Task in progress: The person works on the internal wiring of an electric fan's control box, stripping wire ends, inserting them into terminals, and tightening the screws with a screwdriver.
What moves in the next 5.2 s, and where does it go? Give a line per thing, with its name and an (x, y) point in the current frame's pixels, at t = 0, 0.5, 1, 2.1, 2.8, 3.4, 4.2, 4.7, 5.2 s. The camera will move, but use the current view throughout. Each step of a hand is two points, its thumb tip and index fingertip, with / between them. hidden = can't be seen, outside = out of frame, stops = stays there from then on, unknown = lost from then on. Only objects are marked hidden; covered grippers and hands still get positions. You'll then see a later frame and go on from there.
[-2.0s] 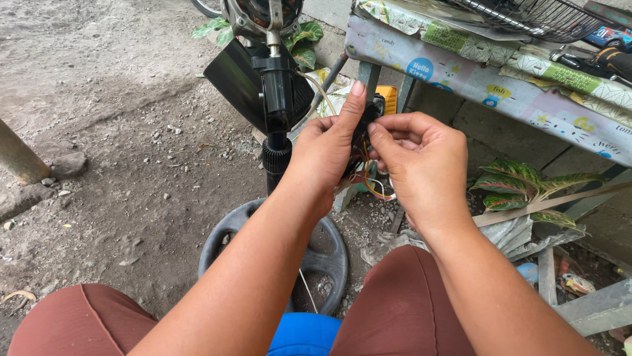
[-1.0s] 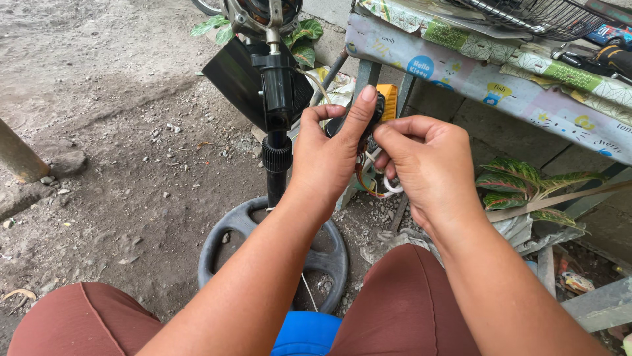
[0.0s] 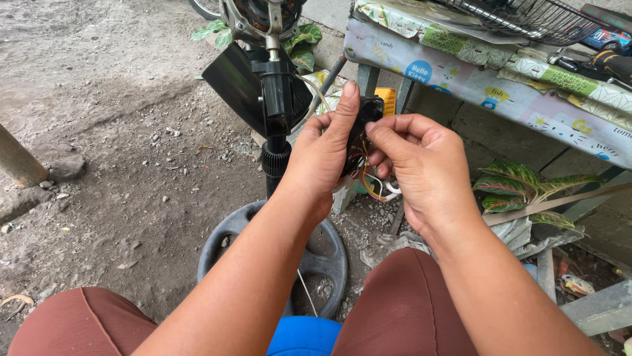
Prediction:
left hand: (349, 87)/(351, 120) (346, 91)/(354, 125) (346, 91)/(352, 122) (359, 87)/(339, 109) (353, 86)/(339, 109) (345, 79)/(343, 114) (347, 88)/(347, 118) (353, 85)/(348, 117) (348, 86)/(353, 115)

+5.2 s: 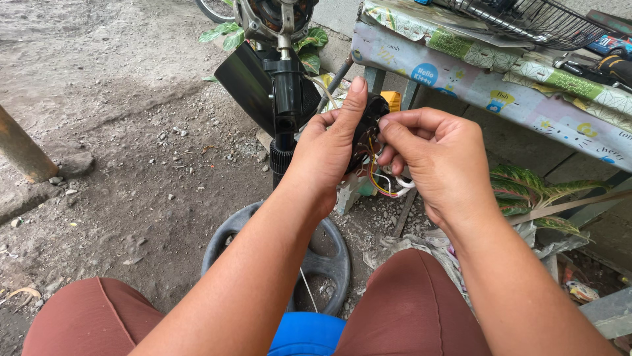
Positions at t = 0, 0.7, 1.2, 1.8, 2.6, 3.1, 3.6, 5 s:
left hand: (356, 87)/(359, 116) (369, 95)/(346, 117) (359, 84)/(352, 115) (361, 89)/(360, 122) (360, 93)/(355, 122) (378, 90)/(346, 112) (358, 89)/(354, 118) (371, 92)/(351, 115)
right hand: (383, 125)/(380, 125) (377, 129)/(382, 128) (376, 128)/(382, 123) (376, 127)/(382, 127) (380, 130)/(378, 131) (385, 132)/(381, 134) (382, 128)/(380, 128) (392, 121)/(395, 136)

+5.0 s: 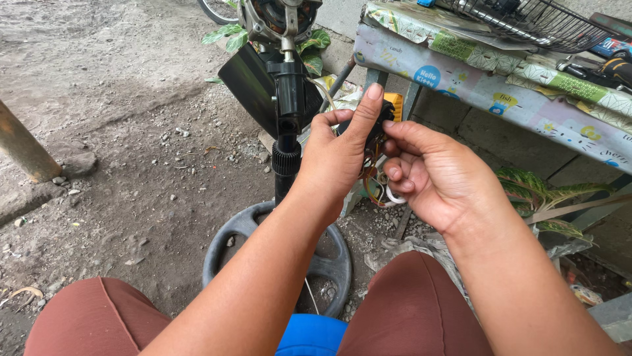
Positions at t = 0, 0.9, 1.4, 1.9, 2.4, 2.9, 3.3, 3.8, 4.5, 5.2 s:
left hand: (374, 96)/(354, 117) (370, 87)/(357, 118) (369, 88)/(359, 118) (365, 86)/(354, 116) (370, 89)/(356, 116) (377, 89)/(355, 115) (381, 90)/(354, 113) (373, 90)/(352, 117) stops
right hand: (395, 125)/(398, 139) (392, 124)/(390, 142) (386, 125)/(384, 137) (385, 125)/(379, 136) (392, 125)/(387, 139) (392, 123)/(386, 137) stops

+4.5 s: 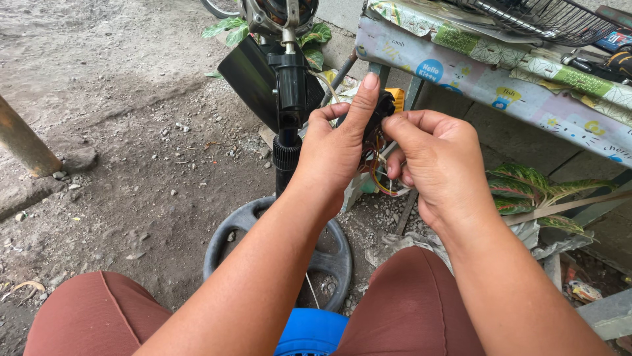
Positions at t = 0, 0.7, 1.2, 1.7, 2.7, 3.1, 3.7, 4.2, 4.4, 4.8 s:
left hand: (374, 81)/(352, 111) (373, 80)/(355, 111) (376, 83)/(356, 114) (381, 84)/(351, 111) (379, 82)/(354, 111) (382, 85)/(354, 110) (382, 90)/(354, 110) (387, 89)/(355, 110) (386, 91)/(355, 109) (378, 85)/(352, 107)
right hand: (389, 119)/(386, 128) (392, 116)/(386, 127) (388, 114)/(386, 127) (393, 114)/(384, 135) (390, 119)/(394, 123) (392, 121)/(398, 124) (394, 120)/(397, 128) (394, 118)/(403, 127) (394, 121)/(402, 130) (395, 121)/(399, 130)

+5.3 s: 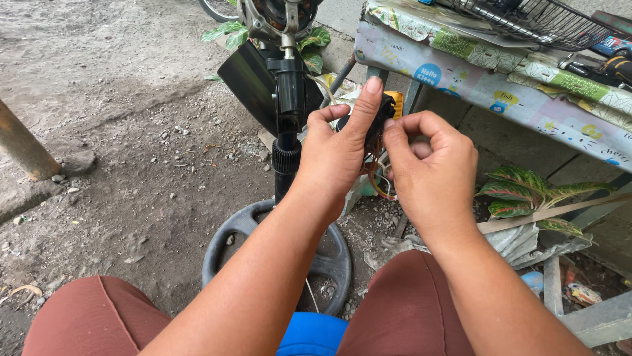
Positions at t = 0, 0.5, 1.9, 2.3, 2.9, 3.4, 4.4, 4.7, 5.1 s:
black fan control box: (375, 123) (379, 125) (379, 124) (380, 123) (378, 125) (374, 124) (377, 125) (377, 127) (368, 133)
white power cord with coloured wires: (383, 183) (382, 182) (389, 185) (391, 188) (393, 186) (398, 183) (398, 186) (399, 188) (401, 182)
left hand: (376, 89)/(352, 110) (377, 91)/(352, 112) (383, 86)/(353, 110) (381, 86)/(352, 110) (377, 84)/(354, 111) (369, 81)/(352, 110) (378, 82)/(357, 111) (372, 86)/(364, 119) (348, 86)/(376, 127)
right hand: (388, 123)/(391, 135) (392, 119)/(393, 131) (386, 129)/(393, 129) (403, 122)/(395, 130) (394, 126)/(392, 131) (396, 125)/(401, 116) (396, 125)/(388, 124) (396, 128)/(388, 127) (399, 126)/(399, 116)

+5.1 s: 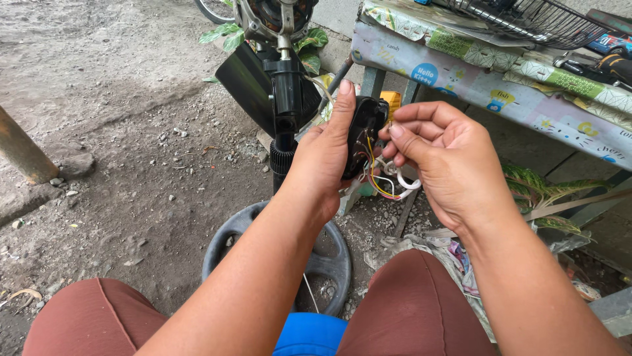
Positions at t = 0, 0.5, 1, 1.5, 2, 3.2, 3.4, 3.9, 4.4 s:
black fan control box: (364, 134) (373, 132) (372, 131) (371, 131) (375, 128) (375, 126) (373, 126) (362, 145) (349, 162)
white power cord with coloured wires: (398, 183) (399, 189) (398, 189) (396, 189) (396, 190) (392, 192) (389, 194) (394, 193) (377, 207)
left hand: (344, 88)/(373, 128) (368, 93)/(374, 128) (368, 89)/(359, 124) (368, 88)/(356, 121) (376, 93)/(354, 120) (366, 95)/(342, 117) (365, 98)/(343, 121) (368, 97)/(383, 141) (352, 116)/(370, 150)
right hand: (396, 128)/(395, 117) (396, 131)/(406, 119) (390, 134)/(400, 125) (393, 136)/(389, 123) (398, 131)/(396, 127) (388, 135)/(382, 135) (387, 138)/(382, 139) (381, 134)/(375, 142) (365, 147)/(367, 158)

